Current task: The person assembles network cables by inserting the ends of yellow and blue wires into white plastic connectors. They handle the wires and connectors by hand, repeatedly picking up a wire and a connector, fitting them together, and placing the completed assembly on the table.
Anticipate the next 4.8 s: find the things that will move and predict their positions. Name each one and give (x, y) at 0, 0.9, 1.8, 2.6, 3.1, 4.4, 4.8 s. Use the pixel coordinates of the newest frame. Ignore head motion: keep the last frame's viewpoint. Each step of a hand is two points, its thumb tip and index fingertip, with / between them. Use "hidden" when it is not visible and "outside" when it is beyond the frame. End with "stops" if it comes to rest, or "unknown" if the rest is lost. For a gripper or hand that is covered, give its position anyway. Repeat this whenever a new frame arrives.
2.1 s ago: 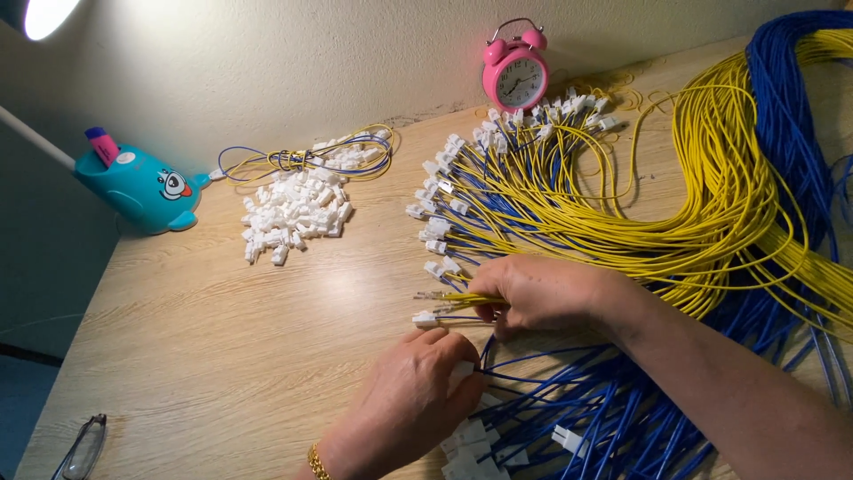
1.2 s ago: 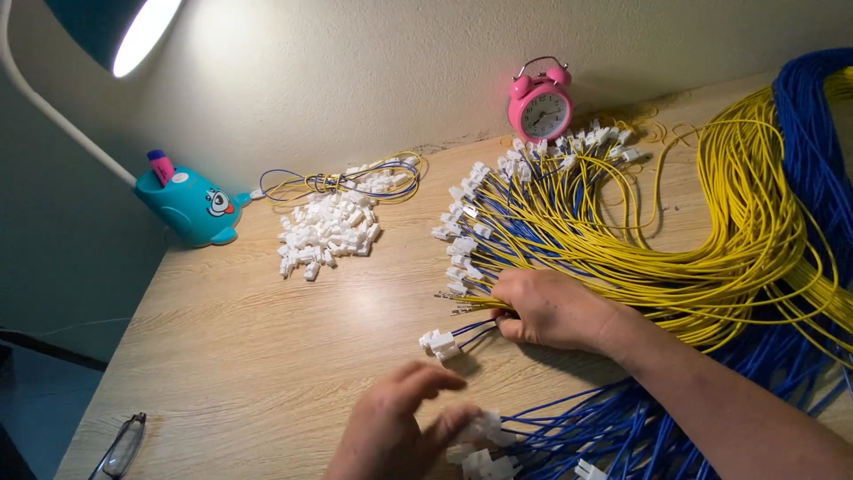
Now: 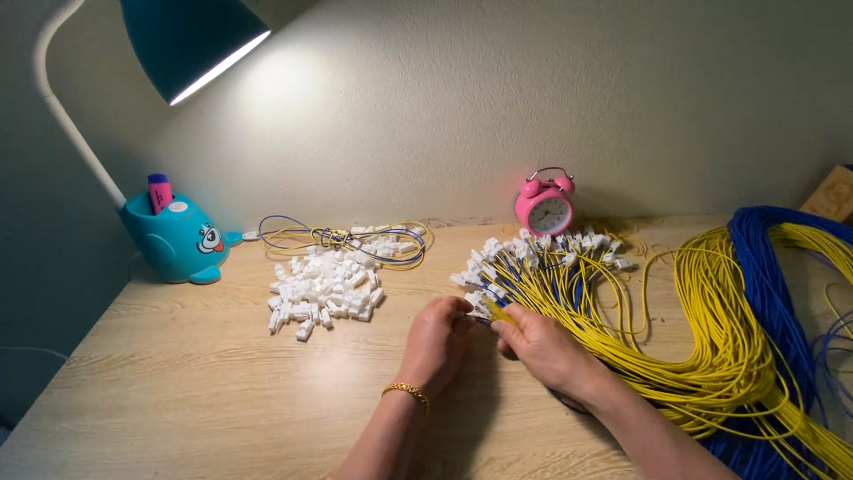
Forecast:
small bunch of yellow wires: (501, 313) (502, 331) stops
small bunch of blue wires with white connectors: (485, 321) (482, 358) (481, 353) (483, 357) (480, 359) stops
left hand: (466, 321)/(468, 311) (459, 347)/(462, 340) (449, 346)/(454, 329) (455, 347)/(462, 324) (449, 335)/(453, 342) stops
right hand: (495, 325)/(506, 342) (485, 346)/(475, 342) (480, 338)/(467, 338) (488, 338)/(475, 345) (485, 340)/(471, 326) (482, 345)/(471, 331) (482, 343)/(473, 337)

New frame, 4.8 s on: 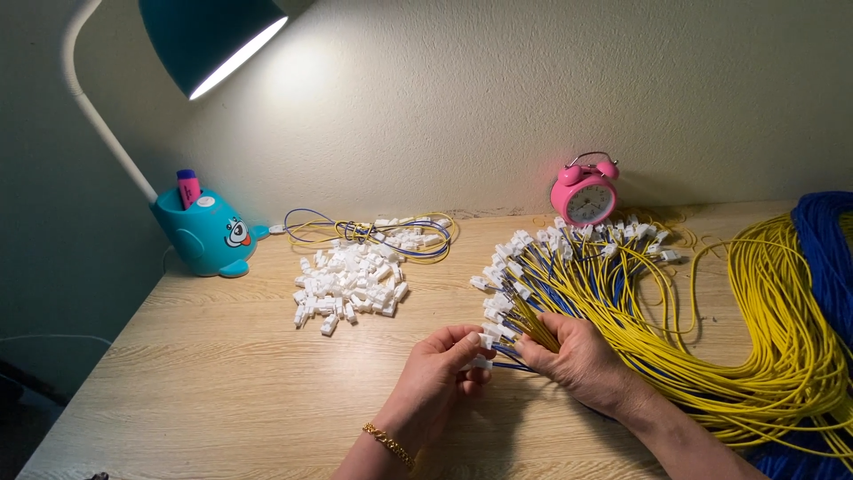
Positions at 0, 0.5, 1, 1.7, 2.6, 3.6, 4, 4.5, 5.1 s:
small bunch of yellow wires: (536, 327) (534, 328) (529, 333) (542, 310) (522, 336) (539, 327) stops
left hand: (479, 333)/(487, 336) (482, 333)/(489, 339) (489, 336)/(493, 345) (481, 335)/(481, 330) (490, 338)/(494, 333) (490, 345)/(492, 340) (484, 346)/(487, 338) (495, 364)/(483, 332) (491, 369)/(486, 333)
right hand: (515, 343)/(505, 335) (514, 341)/(504, 332) (507, 350)/(503, 347) (523, 322)/(532, 333) (508, 354)/(502, 360) (517, 345)/(503, 336) (519, 344)/(517, 348) (525, 345)/(535, 352) (525, 350)/(530, 353)

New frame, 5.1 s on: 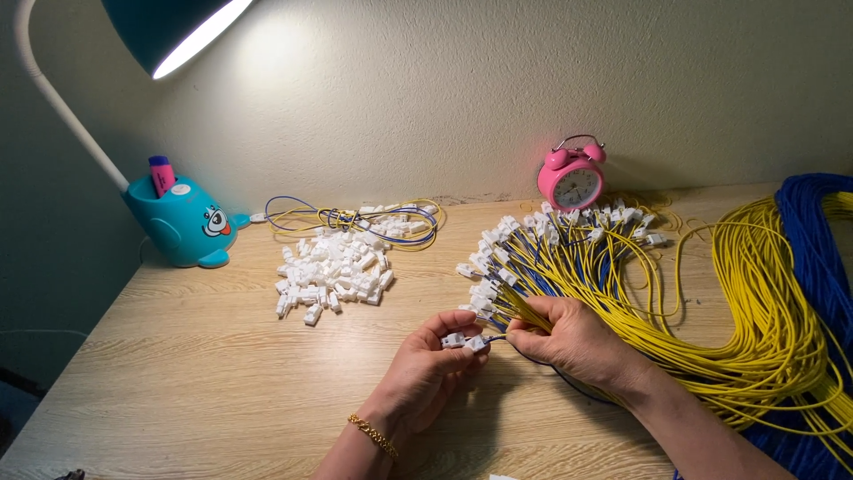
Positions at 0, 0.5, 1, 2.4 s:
small bunch of yellow wires: (528, 312) (528, 313) (522, 318) (531, 293)
left hand: (476, 356)/(471, 319) (476, 356)/(470, 320) (478, 353)/(473, 321) (480, 335)/(480, 322)
right hand: (510, 336)/(515, 339) (511, 339)/(518, 342) (502, 341)/(507, 345) (513, 307)/(506, 305)

